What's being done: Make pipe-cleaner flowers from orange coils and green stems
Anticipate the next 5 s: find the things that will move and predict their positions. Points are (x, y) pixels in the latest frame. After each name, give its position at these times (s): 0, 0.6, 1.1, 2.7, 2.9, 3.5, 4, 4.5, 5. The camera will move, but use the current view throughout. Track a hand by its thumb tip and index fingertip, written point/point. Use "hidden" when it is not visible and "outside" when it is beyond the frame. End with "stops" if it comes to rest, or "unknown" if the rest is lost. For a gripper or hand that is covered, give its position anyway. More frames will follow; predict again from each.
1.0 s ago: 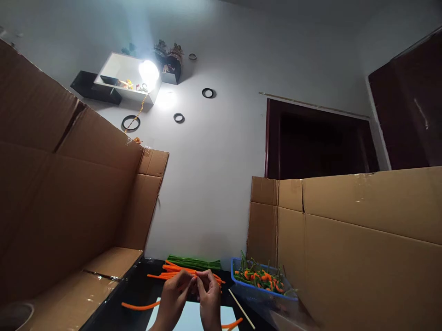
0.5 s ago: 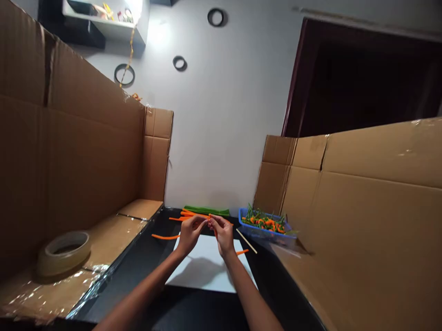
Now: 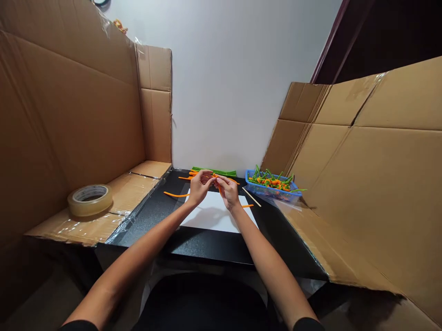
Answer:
long orange pipe cleaner: (213, 177) (215, 179) (216, 179) (212, 184) (215, 189) (211, 188) stops
left hand: (216, 177)/(213, 173) (217, 181)/(217, 178) (217, 179)/(216, 178) (212, 184)/(213, 187) (212, 187)/(216, 192) (210, 187)/(211, 188) stops
right hand: (216, 179)/(215, 176) (217, 177)/(218, 179) (219, 177)/(218, 179) (214, 186)/(214, 188) (217, 191)/(220, 192) (213, 190)/(212, 191) (213, 188)/(214, 192) (214, 188)/(214, 189) (213, 188)/(211, 189)

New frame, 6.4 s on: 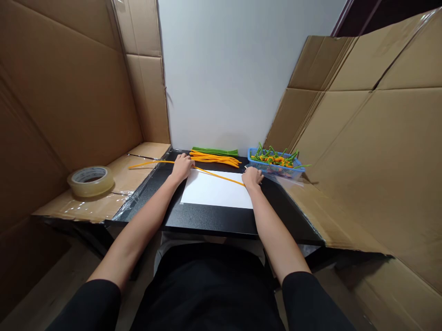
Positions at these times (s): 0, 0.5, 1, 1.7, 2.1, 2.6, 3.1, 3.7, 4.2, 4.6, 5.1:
long orange pipe cleaner: (195, 168) (196, 169) (185, 164) (169, 168) (169, 168) (170, 167) (167, 145) (167, 155) (159, 190) (159, 186) (158, 192)
thin wooden stick: (249, 170) (242, 171) (235, 173) (230, 156) (226, 161) (226, 165) (219, 178) (222, 178) (225, 179) (227, 179) hidden
left hand: (193, 166)/(197, 168) (217, 180)/(220, 175) (207, 172)/(204, 171) (215, 163)/(216, 164) (215, 163)/(215, 166) (215, 162)/(214, 166) (218, 172)/(215, 176) (217, 166)/(216, 169) (213, 165)/(216, 165) (216, 163)/(217, 164) (220, 161)/(218, 162)
right hand: (245, 173)/(245, 172) (242, 171)/(246, 171) (230, 176)/(234, 176) (229, 152)/(219, 154) (225, 154)/(221, 169) (226, 155)/(221, 172) (209, 182)/(219, 187) (220, 165)/(216, 164) (218, 162)/(216, 159) (221, 157)/(217, 155) (220, 159)/(221, 157)

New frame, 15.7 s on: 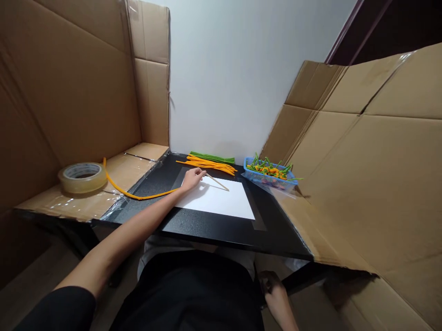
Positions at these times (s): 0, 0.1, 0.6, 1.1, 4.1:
right hand: (265, 284)/(263, 279) (266, 282)/(260, 271) (267, 265)/(267, 255) (249, 270)/(251, 256) unknown

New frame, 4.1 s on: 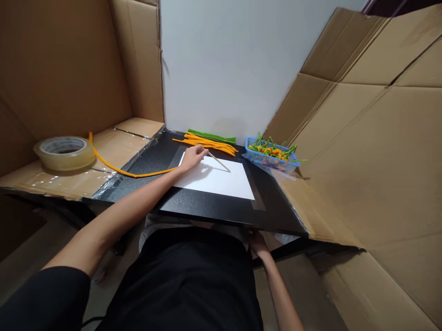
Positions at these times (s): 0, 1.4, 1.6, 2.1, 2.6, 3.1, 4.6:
long orange pipe cleaner: (137, 176) (151, 168) (150, 167) (145, 159) (187, 121) (188, 124) (173, 213)
thin wooden stick: (218, 162) (227, 168) (229, 168) (219, 162) hidden hidden (233, 145)
left hand: (208, 151)/(205, 158) (222, 154)/(220, 156) (222, 154)/(219, 156) (217, 159)/(217, 158) (221, 161)/(221, 158) (218, 159)/(217, 159) (217, 153)/(215, 160)

